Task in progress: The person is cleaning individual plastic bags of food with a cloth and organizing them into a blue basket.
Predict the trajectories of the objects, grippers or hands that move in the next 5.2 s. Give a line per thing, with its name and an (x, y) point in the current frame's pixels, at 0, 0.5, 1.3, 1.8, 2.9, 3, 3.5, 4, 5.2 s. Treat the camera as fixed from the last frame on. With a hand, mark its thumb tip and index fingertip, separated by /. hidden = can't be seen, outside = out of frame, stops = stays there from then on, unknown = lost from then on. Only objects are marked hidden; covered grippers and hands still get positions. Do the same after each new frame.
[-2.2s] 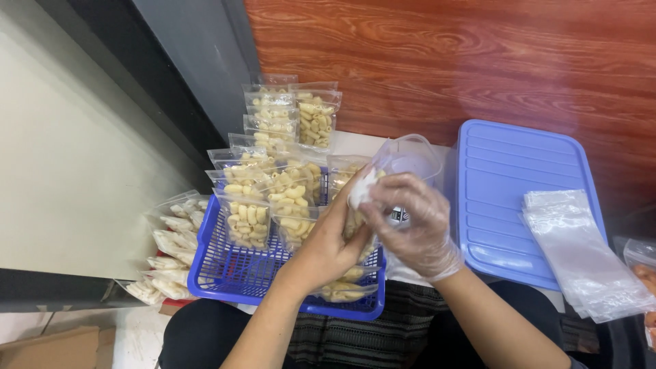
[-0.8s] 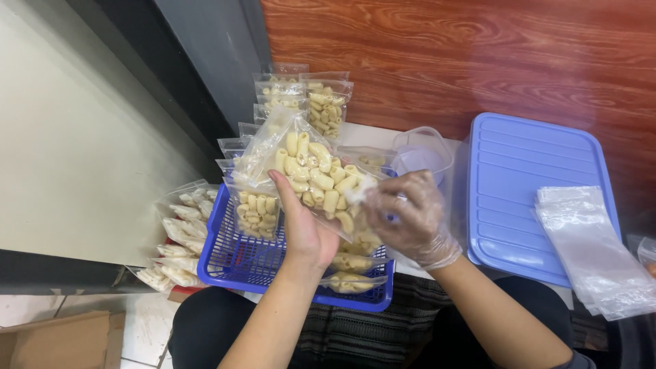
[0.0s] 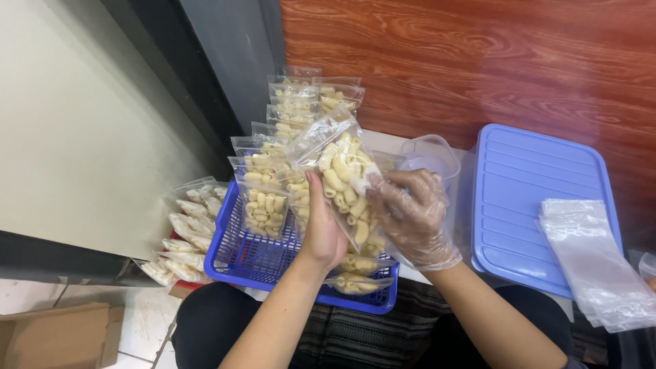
small white cloth: (365, 180) (306, 170) (395, 171) (410, 203) (415, 201) (413, 200) (420, 178) hidden hidden
clear bag of macaroni: (340, 179) (324, 169) (262, 216) (301, 238) (316, 236) (315, 235) (315, 236) (310, 237) (310, 238)
clear bag of macaroni: (340, 104) (340, 104) (340, 104) (340, 104) (340, 104) (340, 104) (340, 104) (340, 104) (357, 153)
left hand: (306, 170)/(355, 152) (287, 169)/(322, 148) (281, 237)/(228, 189) (316, 244)/(277, 220) (315, 253)/(286, 218) (315, 259)/(285, 221) (318, 265)/(292, 226) (314, 257)/(281, 218) (324, 235)/(277, 204)
right hand: (373, 191)/(369, 189) (321, 176)/(323, 172) (398, 176)/(398, 164) (414, 205)/(412, 196) (420, 201)/(418, 196) (421, 201)/(419, 197) (422, 184)/(426, 174) (392, 118)/(381, 125) (416, 129)/(410, 131)

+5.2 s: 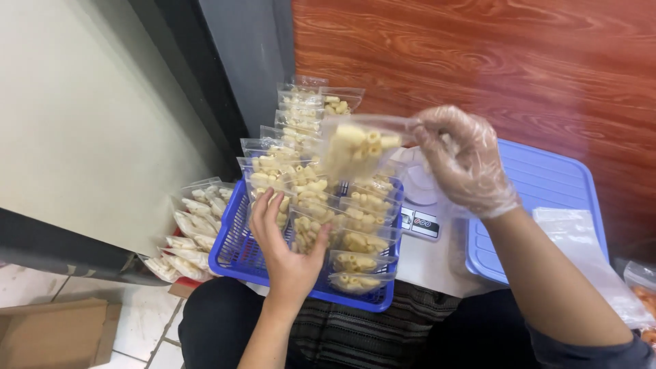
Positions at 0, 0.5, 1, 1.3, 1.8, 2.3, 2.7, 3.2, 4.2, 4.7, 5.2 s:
small white cloth: hidden (454, 157) (422, 159) (432, 153) (367, 187) (390, 151) (373, 200) (365, 152) (327, 217) (367, 149) (423, 181)
clear bag of macaroni: (361, 147) (401, 183) (406, 207) (409, 213) (364, 200) (370, 212) (357, 204) (356, 213) (321, 182) (339, 210) (296, 240)
left hand: (327, 225)/(286, 194) (416, 221)/(397, 160) (413, 244)/(407, 176) (405, 252)/(408, 184) (346, 181)/(370, 174) (366, 193)/(376, 179) (342, 180)/(349, 156) (365, 226)/(349, 173) (306, 169)/(319, 152) (362, 228)/(333, 158) (299, 251)/(287, 221)
right hand: (414, 128)/(408, 130) (484, 155)/(468, 153) (417, 178)/(424, 161) (426, 169)/(432, 158) (369, 206)/(371, 198) (389, 167)/(394, 158) (377, 212)/(379, 210) (369, 168)/(374, 162) (338, 219)/(338, 220) (370, 163)/(376, 156) (423, 186)/(428, 180)

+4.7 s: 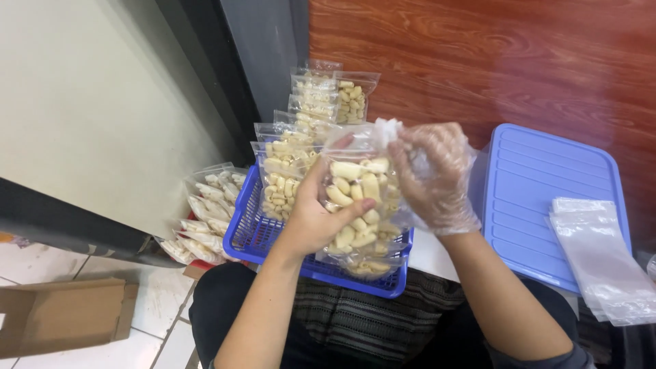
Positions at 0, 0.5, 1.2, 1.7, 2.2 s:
small white cloth: (386, 133) (442, 168) (433, 182) (446, 209) (424, 246)
clear bag of macaroni: (359, 195) (313, 225) (327, 249) stops
left hand: (381, 214)/(352, 143) (315, 237)/(303, 207) (308, 257)/(305, 242) (299, 245)/(300, 225) (343, 279)/(334, 275)
right hand: (390, 149)/(397, 141) (443, 173)/(448, 167) (434, 187)/(440, 180) (443, 213)/(449, 208) (432, 255)/(430, 252)

